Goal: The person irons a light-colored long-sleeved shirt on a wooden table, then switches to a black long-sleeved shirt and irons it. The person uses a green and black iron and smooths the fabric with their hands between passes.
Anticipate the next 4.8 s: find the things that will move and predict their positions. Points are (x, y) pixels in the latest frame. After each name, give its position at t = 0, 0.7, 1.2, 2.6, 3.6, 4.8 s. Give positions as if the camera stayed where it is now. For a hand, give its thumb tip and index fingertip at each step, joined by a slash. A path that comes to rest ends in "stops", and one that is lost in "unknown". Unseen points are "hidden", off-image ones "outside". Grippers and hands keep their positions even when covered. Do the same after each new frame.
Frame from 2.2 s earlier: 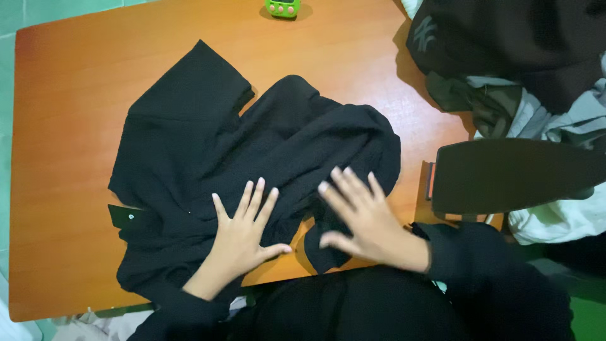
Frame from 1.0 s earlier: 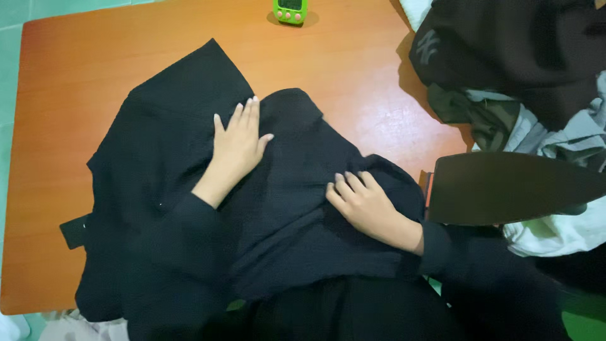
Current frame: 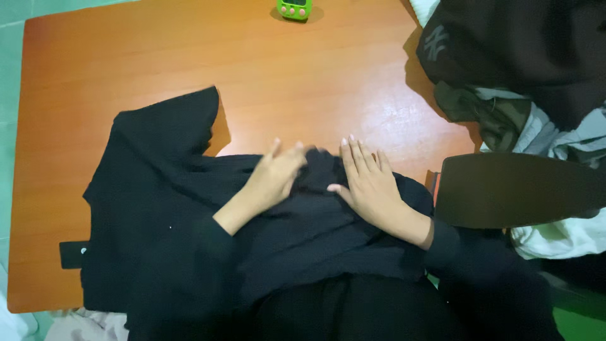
black shirt: (251, 218) (251, 219) (251, 221) (239, 195) (233, 200) (250, 187)
left hand: (296, 172)/(305, 153) (251, 176)/(266, 170) (260, 178)/(273, 174) (324, 172)/(330, 143) (300, 165)/(281, 138) (294, 166)/(283, 131)
right hand: (333, 187)/(346, 143) (327, 207)/(330, 188) (349, 186)/(354, 168) (338, 244)/(335, 203) (331, 216)/(333, 176) (356, 241)/(349, 199)

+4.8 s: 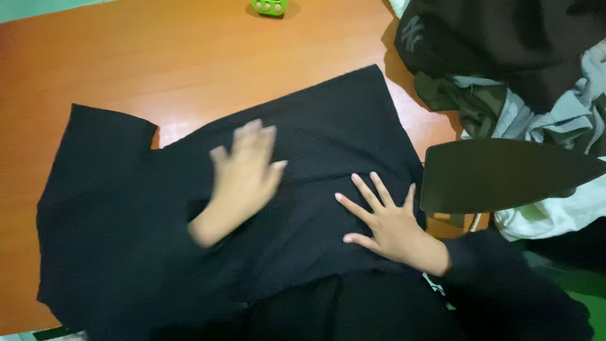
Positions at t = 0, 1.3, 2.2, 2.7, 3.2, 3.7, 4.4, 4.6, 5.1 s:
black shirt: (232, 194) (232, 165) (237, 163) (233, 160) (230, 172) stops
green and black iron: (507, 176) (507, 176) (507, 176) (507, 176) (507, 176) (507, 176) (509, 154) (416, 155) (318, 187)
left hand: (278, 168)/(264, 132) (250, 181)/(228, 144) (266, 183)/(243, 148) (285, 223)/(275, 176) (311, 215)/(302, 164) (332, 171)/(318, 124) (291, 172)/(273, 126) (261, 161)/(241, 120) (243, 160)/(220, 126)
right hand: (346, 240)/(337, 197) (320, 219)/(323, 172) (342, 210)/(340, 161) (370, 273)/(346, 228) (396, 243)/(392, 220) (489, 201)/(594, 202) (499, 187)/(538, 143) (441, 191)/(451, 137) (308, 230)/(282, 180)

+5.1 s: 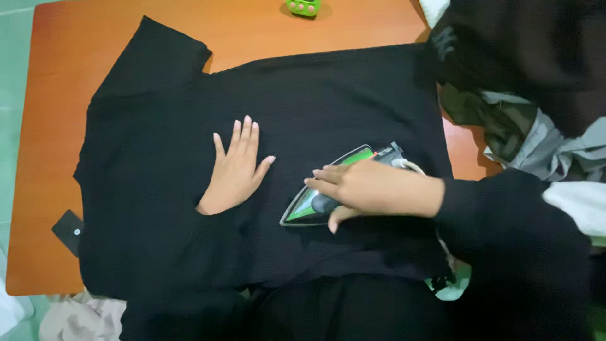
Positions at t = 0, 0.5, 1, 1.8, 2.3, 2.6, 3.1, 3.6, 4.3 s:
green and black iron: (346, 189) (349, 189) (349, 189) (364, 169) (349, 215) (372, 162) (384, 169) (382, 211) (374, 164)
left hand: (271, 159)/(253, 125) (266, 155)/(245, 119) (267, 153)/(247, 116) (263, 144)/(239, 115) (271, 157)/(251, 125) (279, 165)/(262, 132) (278, 167)/(263, 134) (279, 173)/(260, 137) (282, 150)/(270, 118)
right hand: (333, 230)/(311, 180) (386, 136)/(375, 113) (388, 144)/(381, 111) (343, 181)/(345, 142) (344, 252)/(326, 218) (356, 175)/(362, 143) (378, 175)/(382, 155) (375, 235)/(379, 207) (353, 177)/(334, 144)

